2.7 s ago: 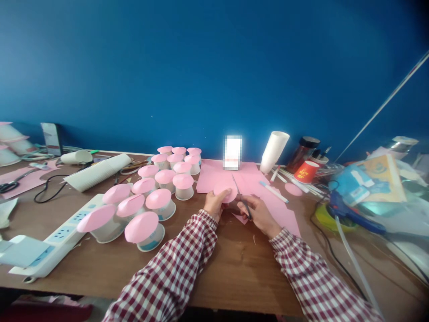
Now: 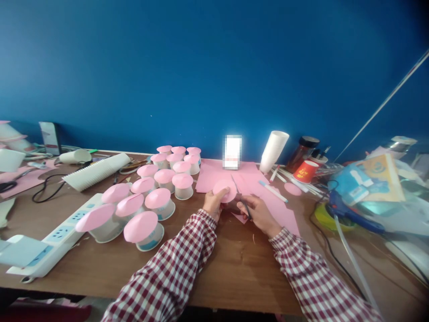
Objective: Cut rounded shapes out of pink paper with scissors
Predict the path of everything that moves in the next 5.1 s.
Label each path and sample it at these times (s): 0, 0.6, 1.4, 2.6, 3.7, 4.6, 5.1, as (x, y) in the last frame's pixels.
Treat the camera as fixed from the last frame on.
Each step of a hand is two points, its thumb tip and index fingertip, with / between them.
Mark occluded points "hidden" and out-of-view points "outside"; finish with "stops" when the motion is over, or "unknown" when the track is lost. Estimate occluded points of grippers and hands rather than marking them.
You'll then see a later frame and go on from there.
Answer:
right hand: (237, 203)/(233, 199) (238, 204)/(233, 199) (238, 203)/(233, 199) (237, 205)/(236, 204) (237, 206)/(238, 207) (238, 205)/(235, 202) (238, 205)/(235, 201)

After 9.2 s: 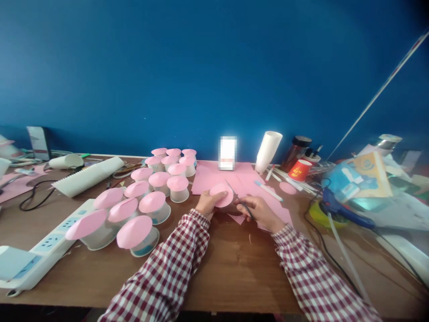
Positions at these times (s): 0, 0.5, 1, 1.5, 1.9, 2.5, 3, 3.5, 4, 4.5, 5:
dark-handled scissors: (238, 198) (238, 198) (238, 198) (240, 196) (238, 198) (238, 198) (239, 198) (245, 193) (249, 195) (232, 204) (234, 205)
left hand: (228, 192)/(226, 191) (228, 192)/(227, 190) (228, 192)/(227, 191) (228, 191)/(225, 190) (228, 192)/(228, 192) (229, 193)/(228, 192) (229, 193)/(228, 193) (225, 190)/(225, 190) (219, 192)/(220, 188) (220, 194)/(217, 192) (221, 195)/(215, 194)
right hand: (237, 206)/(235, 207) (238, 207)/(235, 207) (238, 206)/(236, 210) (237, 204)/(234, 199) (237, 206)/(234, 208) (237, 207)/(234, 209) (238, 207)/(235, 209) (240, 197)/(237, 195) (243, 197)/(243, 196) (229, 216)/(233, 203) (232, 215)/(235, 205)

